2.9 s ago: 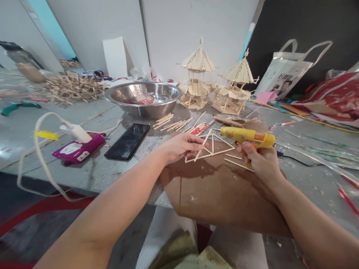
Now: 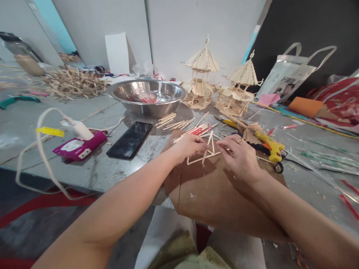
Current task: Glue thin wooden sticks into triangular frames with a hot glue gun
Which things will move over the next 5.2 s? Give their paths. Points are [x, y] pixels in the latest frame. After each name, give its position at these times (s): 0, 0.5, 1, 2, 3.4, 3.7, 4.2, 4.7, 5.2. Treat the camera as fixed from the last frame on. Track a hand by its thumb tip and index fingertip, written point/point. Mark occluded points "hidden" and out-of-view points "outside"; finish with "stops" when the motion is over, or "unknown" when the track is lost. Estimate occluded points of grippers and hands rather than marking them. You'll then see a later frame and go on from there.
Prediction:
thin wooden stick: [207, 148] [207, 152] [205, 171] [199, 171] [198, 170] [198, 170] [204, 172] stops
thin wooden stick: [243, 167] [243, 167] [243, 167] [243, 167] [243, 167] [243, 167] [240, 165] [237, 164] [227, 169]
left hand: [212, 148]/[206, 151] [213, 151]/[203, 154] [197, 145]/[193, 151] [200, 153]/[198, 154] [200, 155]/[196, 157] [200, 155]/[196, 157] [201, 154]/[196, 157] stops
right hand: [220, 148]/[216, 146] [212, 159]/[206, 157] [206, 170]/[209, 176] [204, 170]/[206, 174] [202, 169]/[202, 173] [202, 169]/[200, 173] [224, 155]/[223, 158] [241, 166]/[241, 168] [228, 168]/[228, 173]

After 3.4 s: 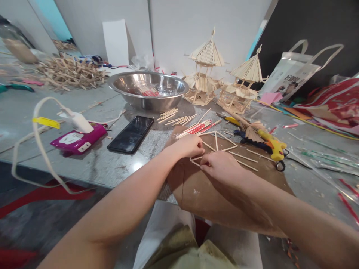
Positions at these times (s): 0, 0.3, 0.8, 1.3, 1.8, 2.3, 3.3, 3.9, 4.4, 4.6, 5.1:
yellow hot glue gun: [272, 143] [272, 143] [272, 143] [272, 143] [272, 143] [272, 143] [271, 140] [296, 127] [267, 135] [261, 136] [259, 137]
thin wooden stick: [246, 164] [246, 164] [242, 163] [239, 161] [231, 166] [225, 145] [213, 138] [213, 139] [213, 146] stops
left hand: [203, 152]/[198, 154] [202, 152]/[198, 153] [203, 150]/[198, 153] [203, 148]/[197, 151] [203, 149]/[198, 152] [223, 144]/[221, 145] [215, 133]/[214, 137] [216, 135]/[215, 140] [218, 143]/[218, 147] stops
right hand: [205, 165]/[204, 169] [204, 165]/[203, 169] [228, 152]/[225, 155] [243, 163]/[243, 165] [230, 165]/[230, 169] [226, 149]/[224, 150] [271, 147]/[278, 155] [280, 137]/[281, 138] [271, 141]/[258, 146] [268, 140]/[254, 147] [265, 141]/[255, 149]

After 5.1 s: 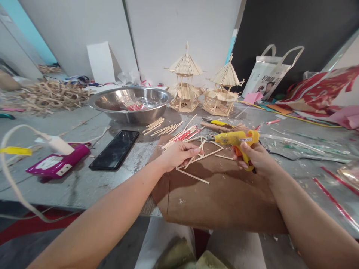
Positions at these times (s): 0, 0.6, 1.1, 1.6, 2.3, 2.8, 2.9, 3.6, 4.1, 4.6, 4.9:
yellow hot glue gun: [238, 139] [238, 139] [238, 139] [238, 140] [238, 140] [248, 137] [242, 142] [230, 148] [231, 148] [231, 147] [259, 128]
thin wooden stick: [195, 155] [195, 155] [195, 155] [195, 155] [189, 144] stops
left hand: [201, 152]/[203, 156] [201, 152]/[203, 156] [201, 152]/[204, 156] [201, 151]/[203, 155] [192, 138]/[192, 142] [189, 137]/[190, 141] [188, 136]/[189, 141] [187, 135]/[187, 142] [187, 134]/[187, 141] [188, 134]/[188, 140] [189, 136]/[189, 141]
right hand: [241, 143]/[236, 151] [242, 143]/[237, 152] [241, 143]/[237, 152] [240, 145]/[237, 153] [240, 147]/[237, 153] [250, 142]/[243, 148] [244, 148]/[239, 152] [230, 157]/[232, 162] [229, 157]/[232, 162] [229, 155]/[232, 159] [256, 130]/[252, 141]

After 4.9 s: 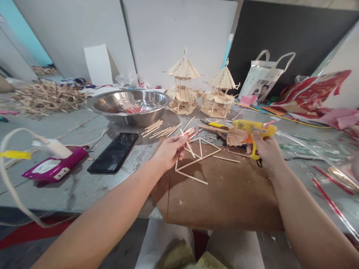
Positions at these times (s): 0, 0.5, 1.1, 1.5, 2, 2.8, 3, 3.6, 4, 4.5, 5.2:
yellow hot glue gun: [255, 130] [255, 140] [259, 145] stops
thin wooden stick: [187, 143] [194, 150] [206, 151] [213, 159] [213, 172] [211, 173] [211, 173] [209, 174] stops
left hand: [188, 138]/[188, 142] [197, 144]/[193, 149] [211, 146]/[205, 152] [210, 163]/[203, 154] [201, 183]/[196, 167] [199, 182]/[194, 172] [200, 181]/[194, 174] [199, 181]/[193, 176] [198, 180]/[194, 177] stops
right hand: [252, 131]/[249, 142] [257, 136]/[263, 145] [206, 153]/[208, 150] [209, 158]/[211, 154] [210, 170]/[209, 165] [208, 172]/[207, 167] [208, 171]/[207, 167] [210, 175]/[206, 174] [211, 181]/[206, 183] stops

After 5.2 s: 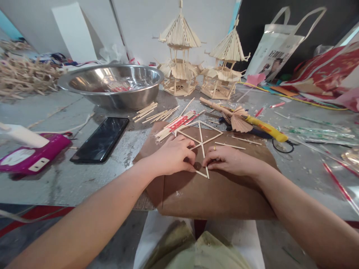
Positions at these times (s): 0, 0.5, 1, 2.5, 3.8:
left hand: [195, 171]/[192, 167] [195, 171]/[192, 167] [195, 171]/[192, 167] [196, 167]/[190, 162] [190, 175]/[193, 154]
right hand: [209, 169]/[204, 170] [208, 168]/[203, 169] [207, 168]/[203, 169] [208, 147]/[201, 145] [210, 146]/[202, 144]

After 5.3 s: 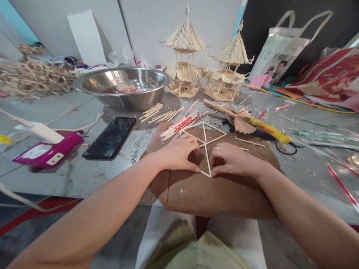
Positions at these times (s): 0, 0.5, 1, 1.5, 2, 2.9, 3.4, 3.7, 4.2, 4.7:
thin wooden stick: [238, 148] hidden hidden hidden hidden [232, 146] [236, 149] [234, 149] [227, 156] [223, 155]
left hand: [200, 173]/[196, 157] [202, 168]/[197, 154] [203, 163]/[204, 146] [199, 155]/[202, 145] [192, 146]/[197, 143] [180, 129]/[180, 132] [182, 132]/[182, 134] [188, 138]/[189, 137] [191, 140]/[192, 140] [195, 144]/[196, 143]
right hand: [211, 175]/[214, 168] [212, 162]/[211, 158] [213, 149]/[204, 145] [213, 149]/[204, 145] [215, 146]/[208, 145] [228, 140]/[228, 141] [236, 150]/[231, 149] [232, 145]/[225, 142] [223, 154]/[216, 156] [222, 154]/[213, 152]

